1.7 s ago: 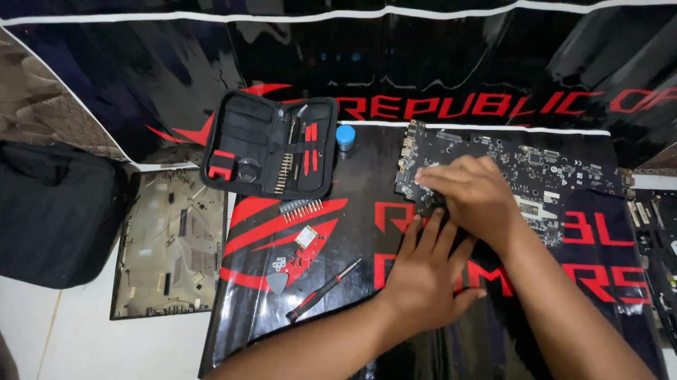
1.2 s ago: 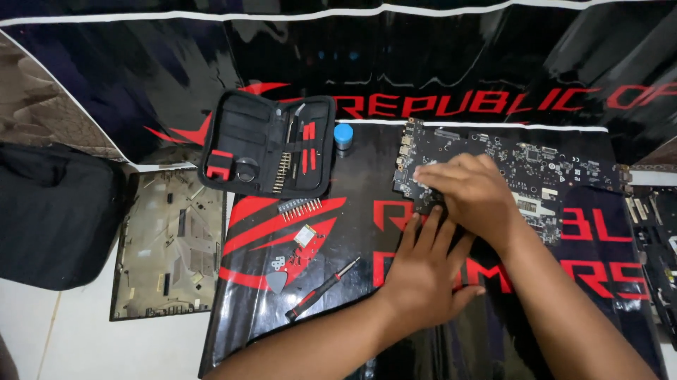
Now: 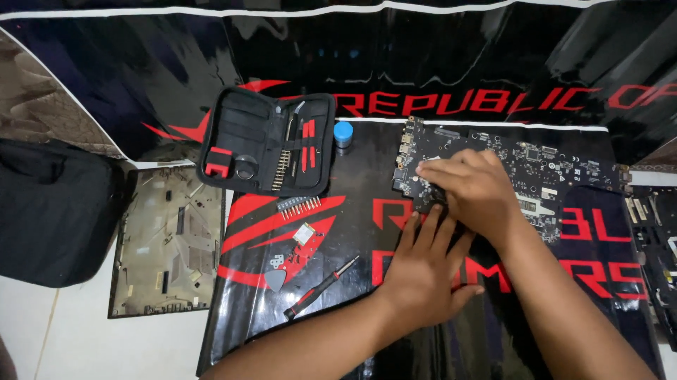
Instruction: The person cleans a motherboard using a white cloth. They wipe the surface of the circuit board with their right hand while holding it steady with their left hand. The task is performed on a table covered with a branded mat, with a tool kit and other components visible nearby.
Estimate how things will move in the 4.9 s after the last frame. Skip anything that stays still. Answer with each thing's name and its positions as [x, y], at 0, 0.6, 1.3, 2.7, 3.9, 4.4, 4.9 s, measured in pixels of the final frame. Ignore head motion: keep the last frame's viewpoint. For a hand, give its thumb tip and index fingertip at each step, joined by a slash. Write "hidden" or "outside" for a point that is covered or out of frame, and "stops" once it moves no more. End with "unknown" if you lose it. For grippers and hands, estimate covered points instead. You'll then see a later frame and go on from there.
small white cloth: [422, 167] [418, 170] [423, 169] [420, 160] [425, 145] [419, 157] [419, 156]
right hand: [449, 179]/[419, 173] [446, 177]/[415, 175] [432, 185]/[424, 182] [428, 181]/[415, 168] [419, 190]/[418, 150] [422, 188]/[412, 164] [426, 187]/[413, 162]

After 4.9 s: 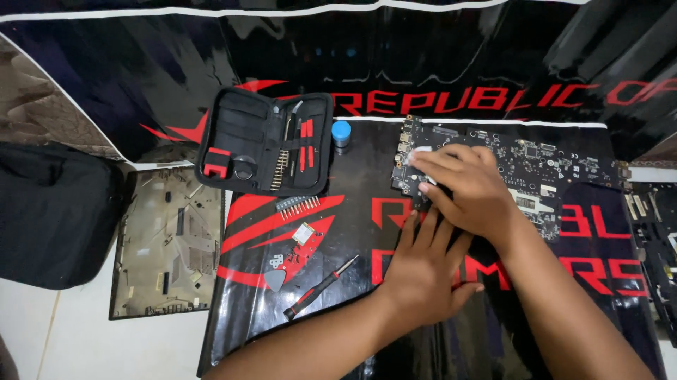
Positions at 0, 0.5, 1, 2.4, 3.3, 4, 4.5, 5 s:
small white cloth: [418, 154] [417, 151] [427, 150] [419, 157] [411, 170] [413, 168] [414, 166] [416, 163]
left hand: [482, 285]/[472, 227] [482, 285]/[470, 232] [482, 285]/[470, 231] [482, 287]/[437, 205] stops
right hand: [425, 184]/[412, 160] [433, 181]/[417, 154] [432, 181]/[421, 152] [450, 178]/[416, 165] [432, 190]/[409, 178] [434, 189]/[408, 178] [439, 186]/[409, 172] [438, 187]/[412, 170]

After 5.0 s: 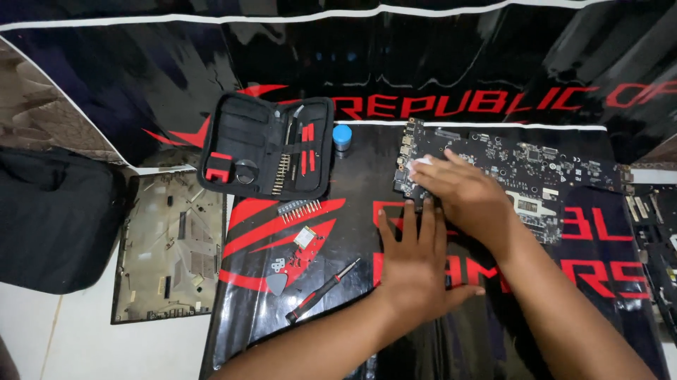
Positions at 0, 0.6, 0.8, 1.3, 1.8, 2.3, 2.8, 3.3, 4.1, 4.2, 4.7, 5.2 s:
small white cloth: [417, 167] [420, 164] [429, 154] [430, 155] [413, 170] [430, 154] [433, 154] [416, 165] [415, 167] [426, 157] [440, 149] [414, 168]
right hand: [439, 190]/[413, 174] [439, 187]/[417, 172] [456, 181]/[423, 161] [454, 183]/[424, 162] [432, 193]/[410, 179] [457, 179]/[427, 161] [450, 180]/[425, 163] [438, 190]/[411, 173] [443, 191]/[412, 172] [453, 184]/[421, 165] [465, 185]/[433, 157] [443, 194]/[410, 177]

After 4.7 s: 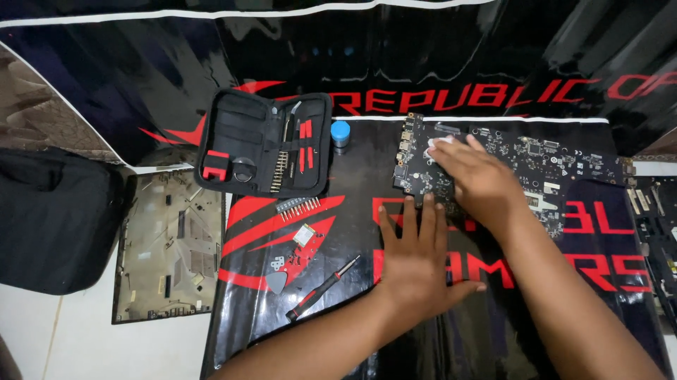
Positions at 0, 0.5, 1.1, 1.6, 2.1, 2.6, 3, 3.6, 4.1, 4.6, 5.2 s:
small white cloth: [438, 144] [412, 164] [425, 154] [415, 160] [411, 166] [426, 152] [428, 153] [417, 157] [427, 154] [418, 161] [426, 153]
right hand: [464, 180]/[432, 152] [442, 190]/[408, 172] [453, 175]/[421, 160] [436, 185]/[409, 169] [426, 190]/[407, 178] [459, 177]/[421, 160] [453, 177]/[423, 160] [450, 182]/[413, 162] [454, 176]/[421, 161] [439, 183]/[413, 170] [458, 179]/[421, 161]

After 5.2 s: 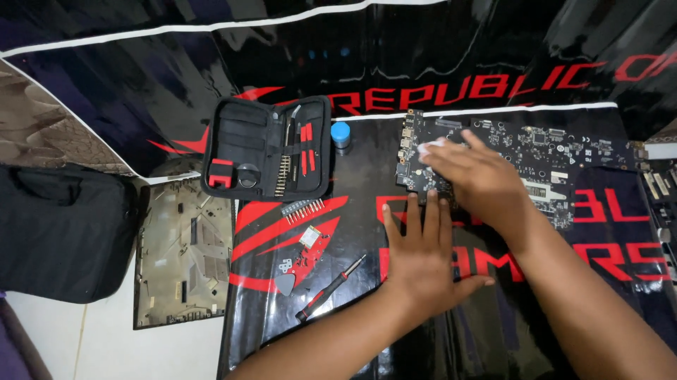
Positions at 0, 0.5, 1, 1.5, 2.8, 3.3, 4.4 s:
right hand: [463, 173]/[424, 157] [462, 175]/[427, 157] [444, 179]/[414, 167] [441, 179]/[416, 169] [450, 182]/[416, 164] [473, 171]/[434, 150] [438, 179]/[417, 168]

